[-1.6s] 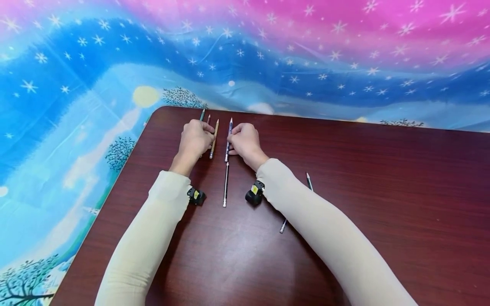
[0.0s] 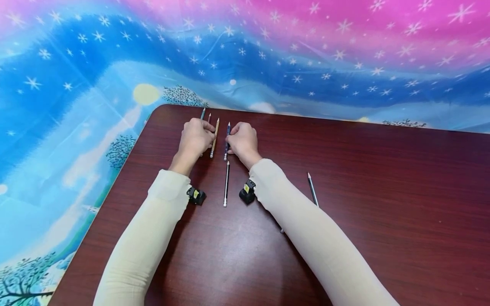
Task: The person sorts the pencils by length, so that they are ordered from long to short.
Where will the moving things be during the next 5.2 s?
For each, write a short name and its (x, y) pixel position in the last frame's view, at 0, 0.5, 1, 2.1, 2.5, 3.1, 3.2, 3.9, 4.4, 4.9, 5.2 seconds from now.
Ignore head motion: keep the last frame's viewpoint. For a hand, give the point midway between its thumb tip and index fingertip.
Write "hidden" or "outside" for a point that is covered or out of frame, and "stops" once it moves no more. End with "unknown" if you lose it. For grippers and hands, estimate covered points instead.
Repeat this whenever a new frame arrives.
left hand: (217, 132) (217, 133) (218, 133) (217, 131) (216, 132) (219, 130) (219, 130) (229, 143) (229, 163) (229, 173) (229, 177)
right hand: (231, 137) (230, 137) (230, 138) (231, 136) (230, 136) (230, 137) (231, 137) (267, 144) (302, 166) (318, 179) (320, 186)

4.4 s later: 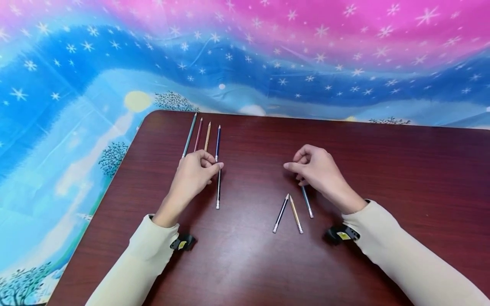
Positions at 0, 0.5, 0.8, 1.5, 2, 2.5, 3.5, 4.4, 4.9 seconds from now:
black pencil: (219, 187) (219, 187) (219, 187) (221, 187) (222, 186) (222, 187) (225, 188) (227, 185) (226, 172)
left hand: (221, 165) (221, 175) (221, 179) (226, 184) (226, 184) (228, 185) (229, 191) (228, 188) (228, 174)
right hand: (292, 166) (308, 178) (310, 185) (308, 192) stops

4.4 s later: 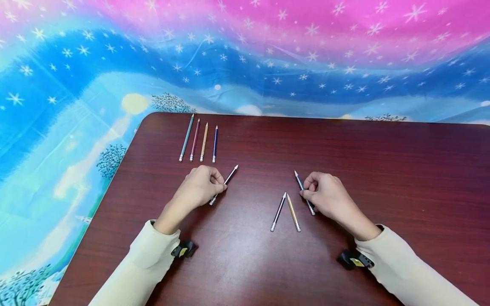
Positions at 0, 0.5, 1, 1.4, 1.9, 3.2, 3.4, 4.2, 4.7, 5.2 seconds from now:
black pencil: (224, 184) (223, 172) (225, 157) (225, 151) (225, 146) stops
left hand: (225, 188) (225, 174) (227, 157) (228, 150) (229, 143) stops

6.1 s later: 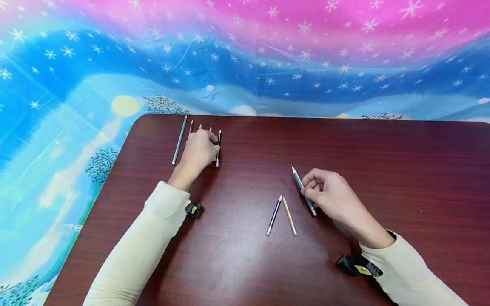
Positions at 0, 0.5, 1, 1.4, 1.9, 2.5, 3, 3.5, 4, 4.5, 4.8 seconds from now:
short teal pencil: (304, 190) (302, 191) (284, 178) (265, 162) (247, 152) (238, 146) (235, 148) stops
right hand: (307, 190) (305, 189) (288, 177) (268, 161) (250, 150) (241, 143) (238, 143) (237, 144) stops

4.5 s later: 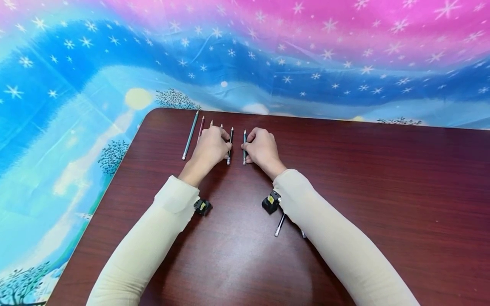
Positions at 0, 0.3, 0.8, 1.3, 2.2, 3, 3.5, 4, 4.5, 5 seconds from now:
left hand: (233, 142) (234, 142) (234, 142) (233, 141) (239, 138) (257, 175) (276, 204) (289, 213) (291, 213) (292, 216)
right hand: (247, 144) (246, 144) (246, 145) (246, 145) (253, 140) (283, 165) (297, 192) (301, 211) (299, 214) (297, 216)

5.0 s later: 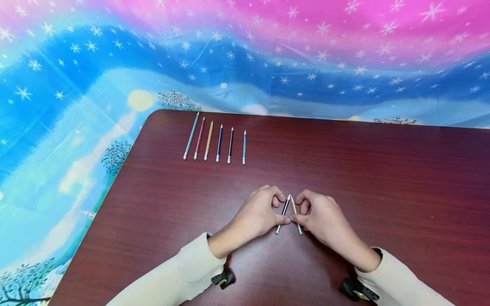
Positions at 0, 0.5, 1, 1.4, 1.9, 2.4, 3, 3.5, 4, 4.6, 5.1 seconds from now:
short dark purple pencil: (283, 214) (281, 211) (280, 207) (282, 205) (277, 195) (266, 165) (261, 147) stops
short yellow pencil: (296, 214) (297, 213) (297, 210) (303, 214) (308, 211) (310, 208) (312, 206) (317, 202) stops
left hand: (291, 213) (285, 210) (282, 209) (283, 211) (279, 198) (268, 164) (264, 146) stops
right hand: (295, 213) (300, 212) (301, 212) (304, 214) (309, 211) (312, 207) (315, 204) (318, 201) stops

